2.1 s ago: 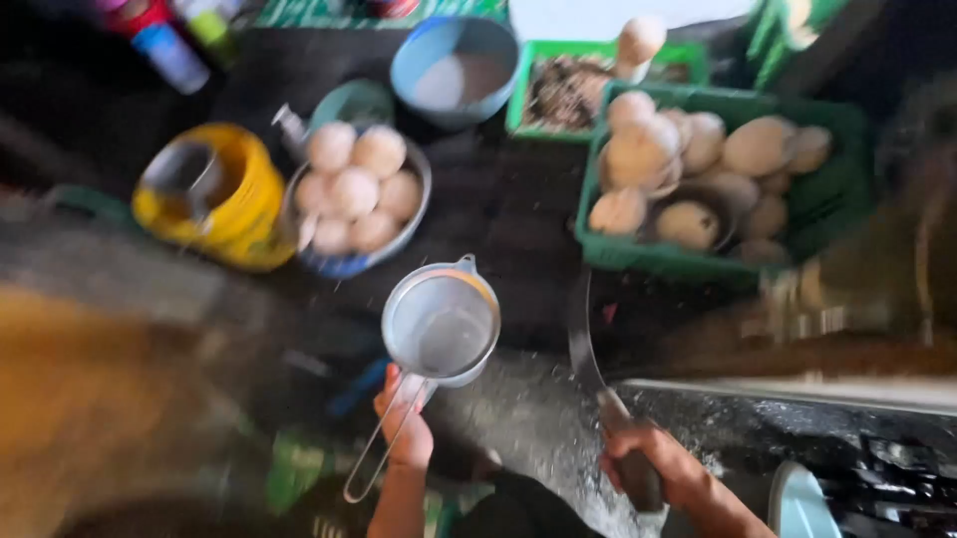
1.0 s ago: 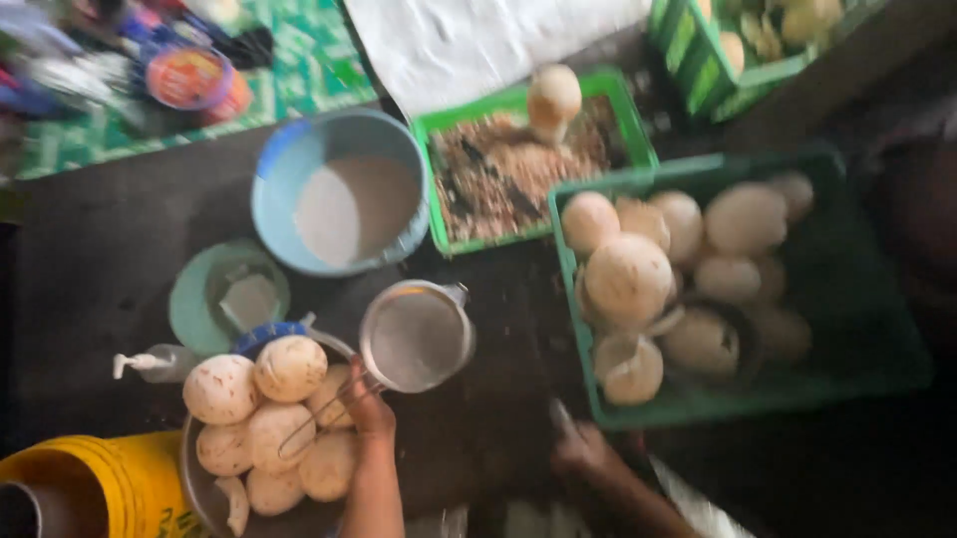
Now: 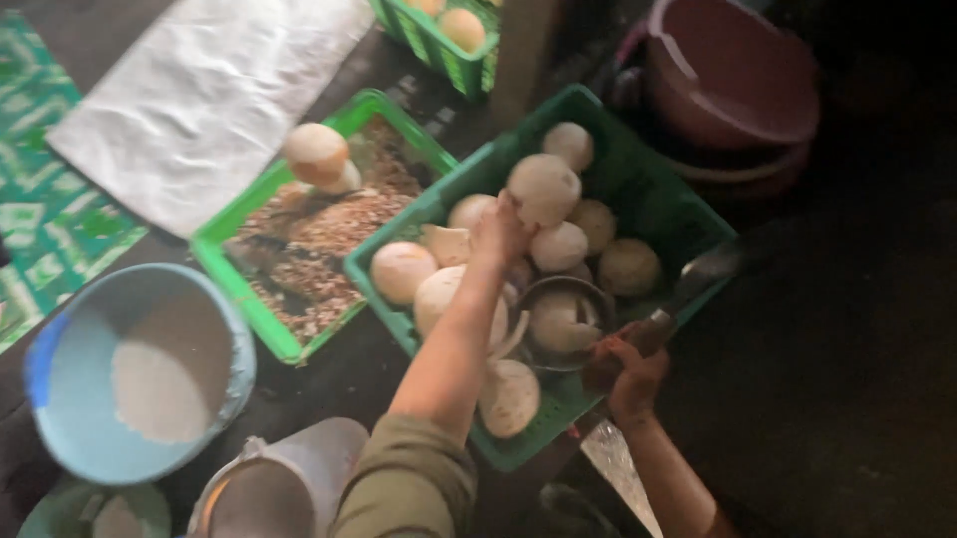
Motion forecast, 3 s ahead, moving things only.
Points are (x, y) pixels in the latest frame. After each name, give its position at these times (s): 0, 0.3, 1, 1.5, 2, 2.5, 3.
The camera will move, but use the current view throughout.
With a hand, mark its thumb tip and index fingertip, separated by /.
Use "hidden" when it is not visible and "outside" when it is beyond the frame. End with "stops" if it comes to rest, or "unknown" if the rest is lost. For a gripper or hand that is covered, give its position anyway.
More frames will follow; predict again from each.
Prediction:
curved machete: (680, 296) (704, 288) (710, 310) (690, 271) (666, 298) (643, 323) hidden
peeled coconut: hidden (566, 240) (533, 233) (493, 396) (444, 445) (461, 476) outside
left hand: (539, 224)/(516, 207) (594, 235)/(563, 228) (541, 259)/(514, 204) (514, 437)/(475, 353) (450, 488)/(425, 404) (469, 519)/(450, 439) outside
right hand: (606, 337)/(619, 331) (601, 344)/(612, 337) (609, 354)/(622, 358) (589, 340)/(603, 337) (603, 323)/(602, 320) (601, 335)/(634, 308) (627, 292)/(627, 294)

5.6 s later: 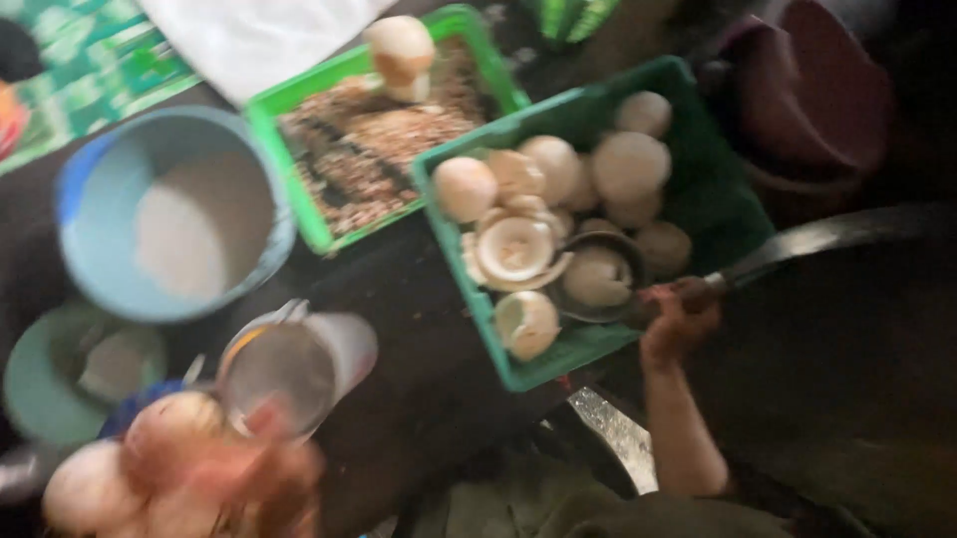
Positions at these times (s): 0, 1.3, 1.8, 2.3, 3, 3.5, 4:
curved machete: (785, 248) (719, 268) (428, 262) (189, 361) (240, 354) (359, 373) (369, 364)
speckled peeled coconut: (179, 441) (685, 186) (329, 273) (173, 374) (168, 381) (142, 402) (157, 400)
left hand: (291, 351)/(299, 417) (682, 175)/(676, 155) (271, 287)/(301, 248) (103, 393)/(151, 364) (149, 388)/(117, 376) (159, 424)/(70, 372) (201, 417)/(95, 371)
right hand: (658, 295)/(669, 298) (657, 278)/(676, 281) (465, 409)/(486, 402) (328, 475)/(346, 456) (350, 419)/(361, 398) (476, 411)/(480, 392) (474, 411)/(485, 383)

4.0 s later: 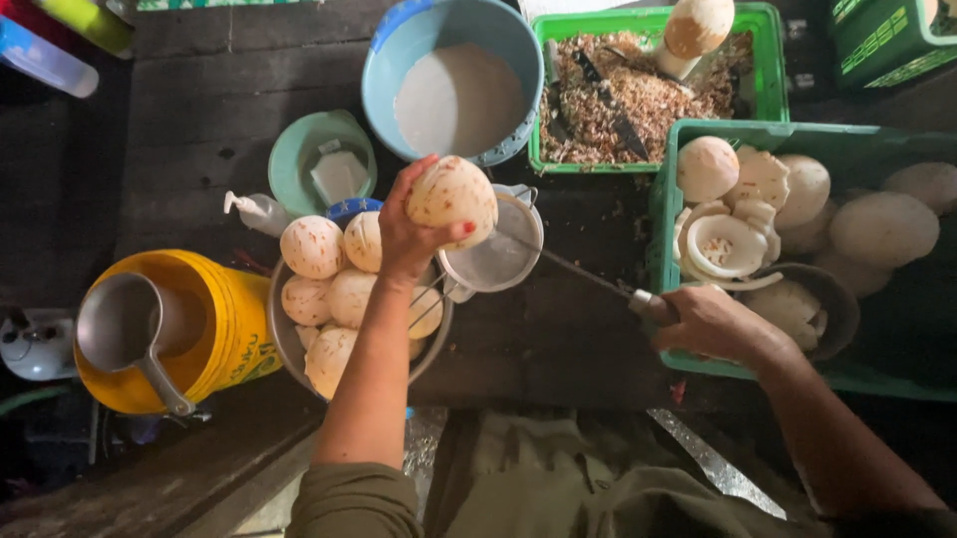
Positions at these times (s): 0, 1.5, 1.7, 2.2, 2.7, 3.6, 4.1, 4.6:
curved machete: (576, 269) outside outside (917, 418) (929, 417) (949, 397) (852, 425) (907, 418)
peeled coconut: hidden hidden hidden hidden hidden hidden (822, 214) (886, 243)
metal dipper with handle: (800, 312) (800, 312) (800, 312) (843, 324) (877, 308) stops
broken coconut flesh half: (787, 314) (787, 314) (787, 314) (914, 314) outside stops
left hand: (474, 230)/(430, 157) (686, 185)/(641, 251) (811, 251)/(859, 220) (892, 271)/(897, 271) (897, 191)/(928, 172) (823, 307)/(822, 279) (834, 229)/(819, 220) (914, 238)/(885, 236)
right hand: (654, 351)/(667, 337) (847, 402)/(857, 409) (843, 416)/(854, 419) (801, 439)/(806, 441) (803, 429)/(815, 430) (817, 414)/(824, 422) (776, 433)/(783, 441) (794, 423)/(804, 432)

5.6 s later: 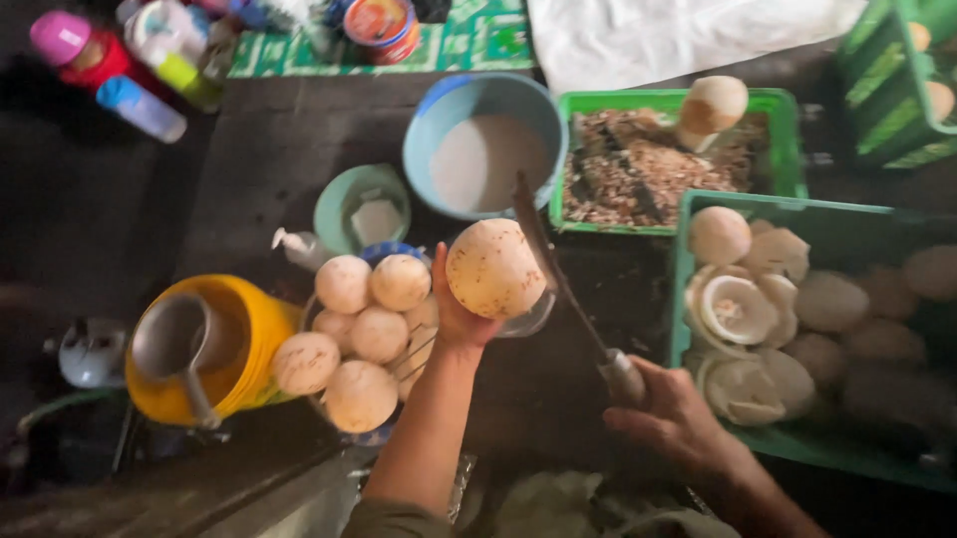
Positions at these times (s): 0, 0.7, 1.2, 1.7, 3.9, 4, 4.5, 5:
curved machete: (565, 291) (494, 275) (553, 313) (571, 317) (871, 350) outside outside outside
peeled coconut: (496, 269) (471, 265) (459, 260) (462, 263) (399, 324) stops
smooth peeled coconut: (830, 300) (830, 300) (830, 300) (830, 300) (830, 300) (830, 300) (864, 293) (944, 296)
left hand: (441, 247)/(498, 233) (437, 246)/(459, 242) (444, 254)/(439, 219) (470, 268)/(448, 221) (507, 267)/(481, 299) (643, 270)/(572, 271) (875, 322)/(827, 273) (929, 279)/(909, 280)
right hand: (606, 418)/(619, 403) (548, 351)/(565, 338) (636, 395)/(645, 384) (654, 402)/(664, 383) (809, 455)/(817, 451) (841, 434)/(855, 442) (847, 415)/(863, 418) (822, 417)/(839, 427)

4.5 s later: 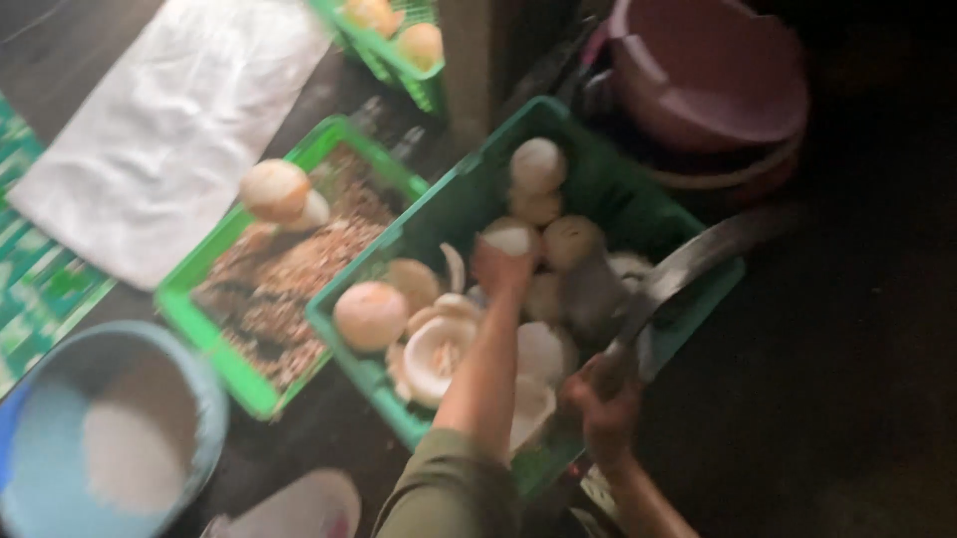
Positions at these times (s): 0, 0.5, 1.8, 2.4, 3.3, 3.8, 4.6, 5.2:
curved machete: (665, 281) (679, 282) outside outside outside outside (589, 293) (641, 272)
smooth peeled coconut: (508, 247) (527, 232) outside outside outside outside (365, 486) (347, 402)
left hand: (540, 251)/(485, 240) (514, 221)/(517, 216) outside outside outside outside (398, 537)/(294, 457) (335, 391)/(309, 411)
right hand: (574, 384)/(583, 378) (571, 388)/(587, 382) outside outside outside outside (568, 449)/(575, 438) (555, 395)/(566, 395)

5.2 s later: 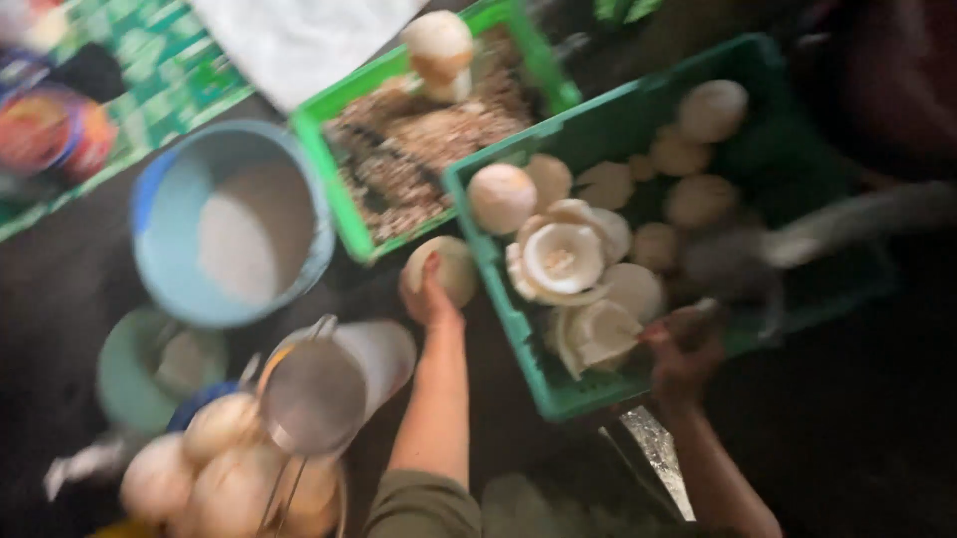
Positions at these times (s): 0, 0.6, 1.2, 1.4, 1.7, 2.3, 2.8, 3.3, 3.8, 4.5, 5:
curved machete: (800, 242) (788, 302) (820, 264) (765, 217) (529, 240) (240, 408) (346, 380) (612, 259) (756, 275) (825, 279) (783, 272)
peeled coconut: hidden (615, 241) (652, 198) (638, 143) (445, 227) (238, 411) (224, 386) (208, 400) (157, 440) (406, 312) (546, 236)
left hand: (438, 257)/(404, 268) (626, 228)/(619, 197) (653, 208)/(659, 169) (600, 130)/(632, 125) (378, 221)/(441, 185) (171, 437)/(208, 369) (235, 395)/(171, 357) (243, 423)/(183, 372) (198, 456)/(148, 412) (452, 341)/(405, 274) (711, 196)/(702, 173)
right hand: (652, 328)/(664, 332) (640, 335)/(662, 329) (658, 328)/(674, 343) (648, 325)/(670, 315) (550, 396)/(561, 393) (363, 492)/(381, 470) (398, 442)/(414, 408) (616, 377)/(633, 372) (672, 339)/(681, 339) (673, 323)/(683, 323) (641, 318)/(655, 321)

